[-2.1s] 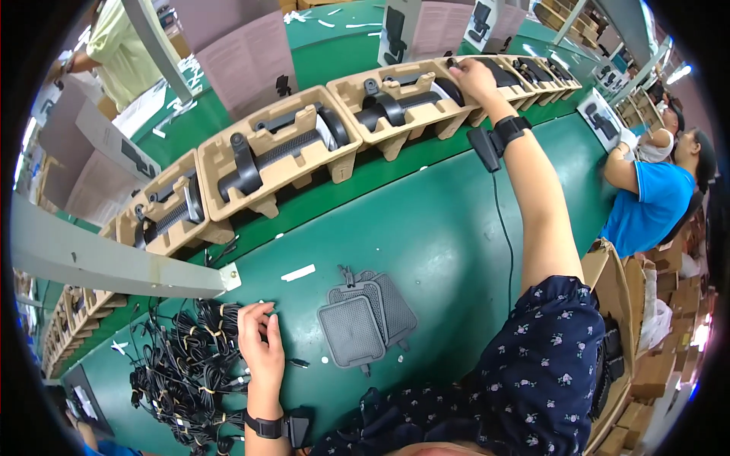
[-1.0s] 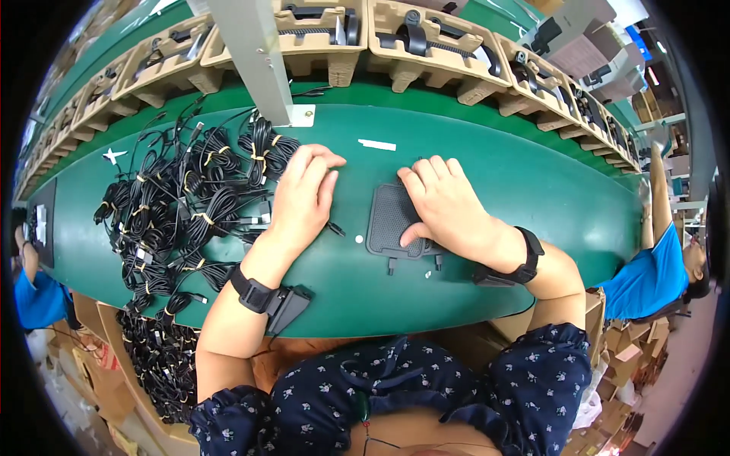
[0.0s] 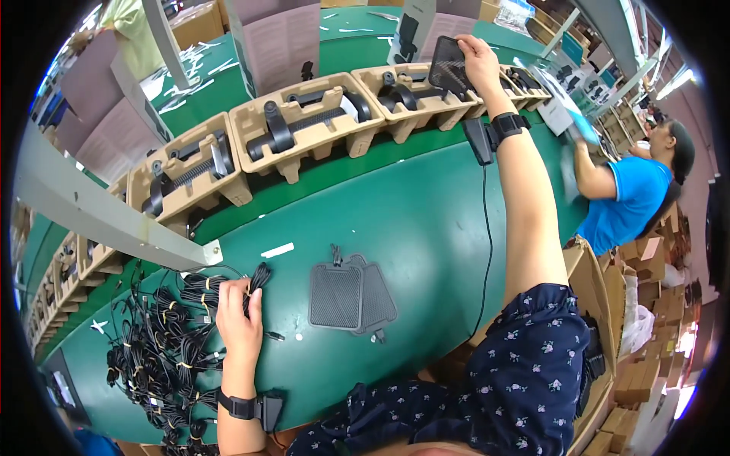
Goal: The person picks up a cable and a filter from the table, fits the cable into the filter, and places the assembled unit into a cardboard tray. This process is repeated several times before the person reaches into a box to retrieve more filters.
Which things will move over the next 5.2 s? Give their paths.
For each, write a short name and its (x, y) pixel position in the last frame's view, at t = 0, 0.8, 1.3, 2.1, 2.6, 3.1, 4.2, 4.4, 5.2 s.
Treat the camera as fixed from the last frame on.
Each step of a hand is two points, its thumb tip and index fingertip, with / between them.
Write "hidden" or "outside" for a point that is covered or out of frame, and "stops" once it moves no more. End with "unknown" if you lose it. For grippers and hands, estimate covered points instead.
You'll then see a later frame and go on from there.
black mesh filter pad: (449, 64) (426, 79) stops
coiled black USB cable: (255, 283) (252, 288) (226, 299) (273, 334) (420, 58) (392, 69) (390, 73) (401, 71) hidden
left hand: (258, 292)/(249, 285) (263, 295)/(240, 288) (243, 311)/(181, 280) (271, 311)/(285, 305) (254, 296)/(246, 276) (251, 295)/(234, 272) (239, 299)/(227, 278) (239, 299)/(230, 277) (197, 294)/(192, 279)
right hand: (461, 41)/(458, 35) (290, 274)/(245, 233) (245, 289)/(241, 270) (289, 336)/(266, 325) (417, 59)/(431, 54) (389, 73)/(403, 74) (398, 79)/(400, 73) (406, 79)/(407, 73) (323, 283)/(273, 258)

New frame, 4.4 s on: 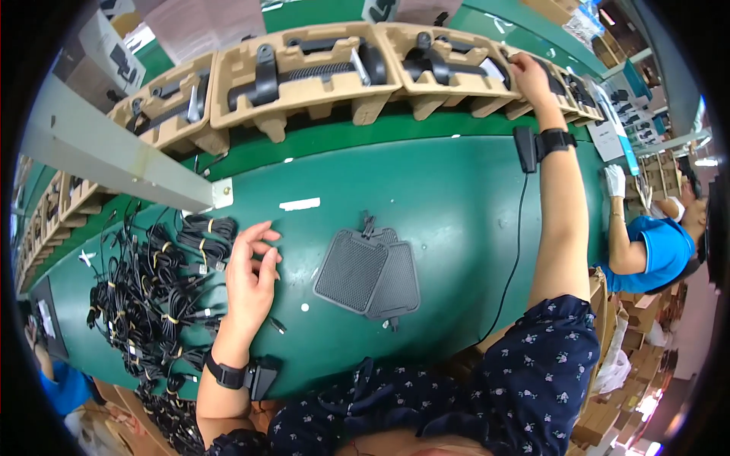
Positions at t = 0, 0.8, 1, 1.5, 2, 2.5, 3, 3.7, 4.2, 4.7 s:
black mesh filter pad: (351, 271) (351, 271) (356, 262) (381, 139) (504, 36) (480, 33) (485, 68) (514, 47) (486, 55) (477, 53)
coiled black USB cable: (209, 231) (220, 240) (225, 229) (235, 232) (253, 237) (250, 231) (264, 244) (251, 235) (243, 233) (220, 260)
left hand: (274, 253)/(269, 224) (220, 237)/(219, 216) (223, 229)/(218, 211) (231, 238)/(216, 231) (258, 244)/(242, 239) (263, 243)/(244, 236) (281, 246)/(262, 237) (257, 247)/(241, 242) (247, 245)/(232, 240) (251, 244)/(237, 235)
right hand: (510, 64)/(511, 59) (394, 257)/(346, 211) (384, 291)/(339, 262) (390, 157)/(384, 149) (531, 22)/(527, 18) (503, 14)/(498, 9) (484, 45)/(491, 46) (541, 26)/(542, 35) (497, 34)/(509, 35) (258, 268)/(212, 239)

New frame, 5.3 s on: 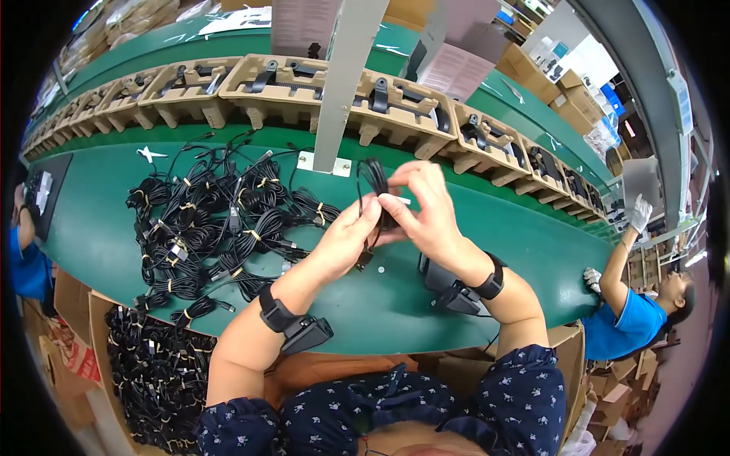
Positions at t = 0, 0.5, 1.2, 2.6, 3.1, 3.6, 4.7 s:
black mesh filter pad: (443, 277) (443, 277) (443, 277) (443, 277) (418, 258) (469, 182) (511, 146)
coiled black USB cable: (375, 194) (420, 199) (534, 154) hidden hidden hidden hidden
coiled black USB cable: (313, 209) (310, 206) (308, 203) (308, 193) (339, 213) (337, 212) (348, 220)
left hand: (373, 190)/(399, 192) (349, 217)/(352, 199) (307, 216)/(304, 200) (308, 203)/(302, 191) (336, 219)/(335, 207) (332, 220)/(330, 207) (356, 226)/(351, 214)
right hand: (390, 200)/(397, 174) (434, 213)/(426, 186) (535, 140)/(540, 145) (511, 163)/(516, 148) (419, 277)/(442, 229) (483, 184)/(491, 175) (356, 236)/(350, 204)

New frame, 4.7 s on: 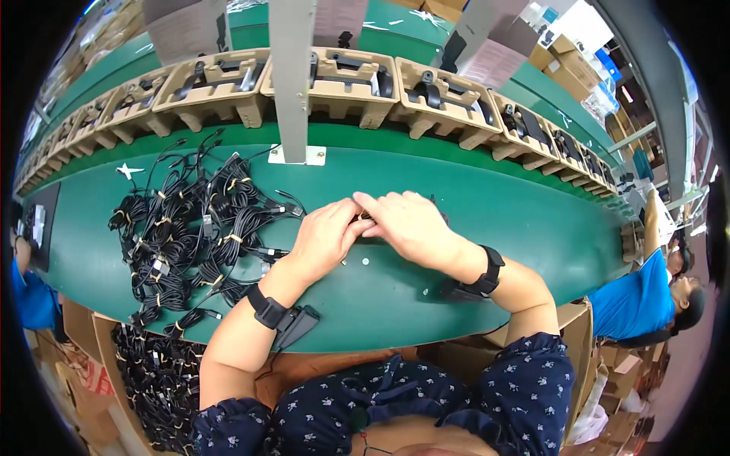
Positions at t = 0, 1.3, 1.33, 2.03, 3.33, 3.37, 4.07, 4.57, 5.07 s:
black mesh filter pad: (424, 230) (424, 230) (424, 230) (424, 230) (424, 230) (424, 230) (389, 191) (504, 100) (504, 101)
coiled black USB cable: (363, 220) (422, 169) (450, 155) (505, 104) hidden hidden hidden hidden hidden
coiled black USB cable: hidden hidden hidden (292, 211) (318, 196) stops
left hand: (371, 224)/(365, 210) (301, 228)/(291, 201) (279, 222)/(267, 196) (285, 223)/(280, 207) (315, 203)/(307, 193) (315, 203)/(307, 193) (304, 206)/(301, 192) stops
right hand: (372, 235)/(363, 199) (432, 196)/(432, 169) (454, 176)/(456, 150) (507, 106)/(513, 107) (434, 152)/(450, 137) (417, 170)/(438, 149) (418, 214)/(408, 192) (522, 86)/(517, 75) (514, 83)/(509, 72)

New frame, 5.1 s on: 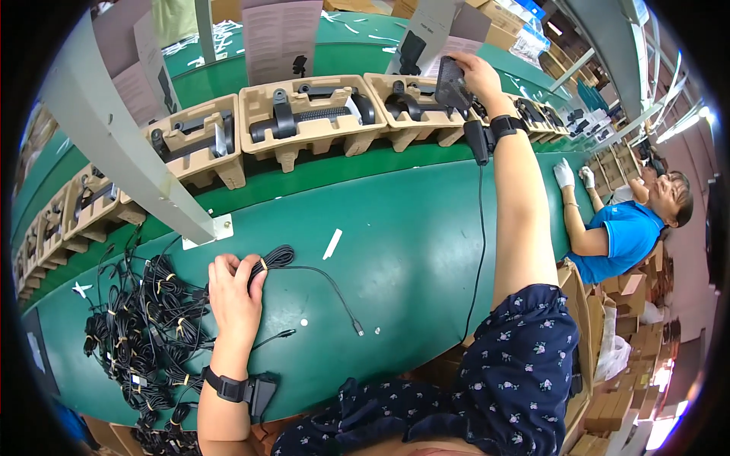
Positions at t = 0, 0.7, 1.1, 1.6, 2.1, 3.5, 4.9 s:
coiled black USB cable: (271, 260) (283, 260) (296, 223) (302, 306) (431, 84) (400, 86) hidden
coiled black USB cable: hidden hidden hidden (176, 313) (178, 292) (227, 297) (198, 289)
left hand: (261, 275)/(255, 260) (276, 272)/(270, 260) (286, 277)/(253, 232) (279, 278)/(295, 285) (167, 288)/(168, 273) (242, 302)/(227, 293) (204, 283)/(194, 271)
right hand: (459, 61)/(451, 51) (296, 259)/(276, 222) (299, 227)/(284, 206) (310, 315)/(290, 288) (431, 86)/(439, 77) (401, 87)/(410, 83) (516, 363)/(540, 342)

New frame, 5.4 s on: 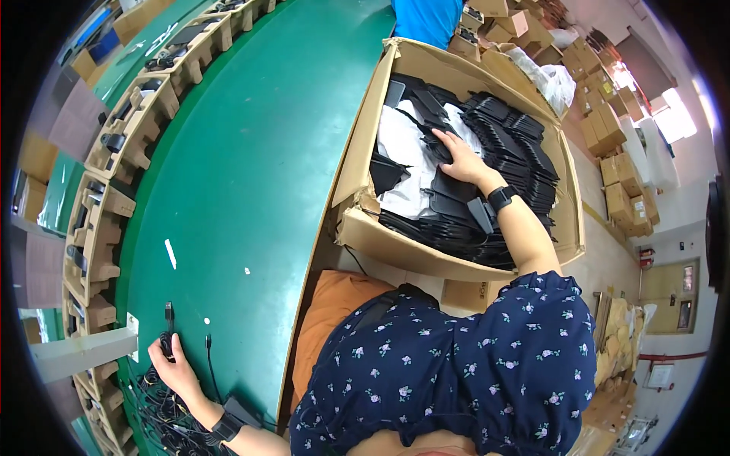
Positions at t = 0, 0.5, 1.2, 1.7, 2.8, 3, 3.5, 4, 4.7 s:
stack of black mesh filter pads: (447, 160) (449, 101) (187, 258) (172, 296) stops
black mesh filter pad: hidden hidden (244, 285) (236, 302) (121, 79) (133, 70) (142, 89) (64, 180) (64, 180)
coiled black USB cable: (167, 343) (166, 349) (167, 359) (165, 367) (167, 370) (167, 371) (164, 366) (159, 382) (136, 396)
left hand: (173, 338)/(163, 340) (172, 342)/(164, 345) (175, 352)/(165, 353) (176, 355)/(165, 360) (178, 362)/(168, 371) (179, 364)/(167, 372) (176, 359)/(167, 370) (169, 366)/(149, 365) (132, 380)/(130, 347)
right hand: (441, 168)/(435, 131) (453, 107)/(459, 89) (194, 257)/(192, 227) (254, 299)/(200, 279) (127, 62)/(129, 57) (139, 54)/(143, 48) (157, 77)/(157, 68) (171, 373)/(132, 379) (129, 367)/(126, 363)

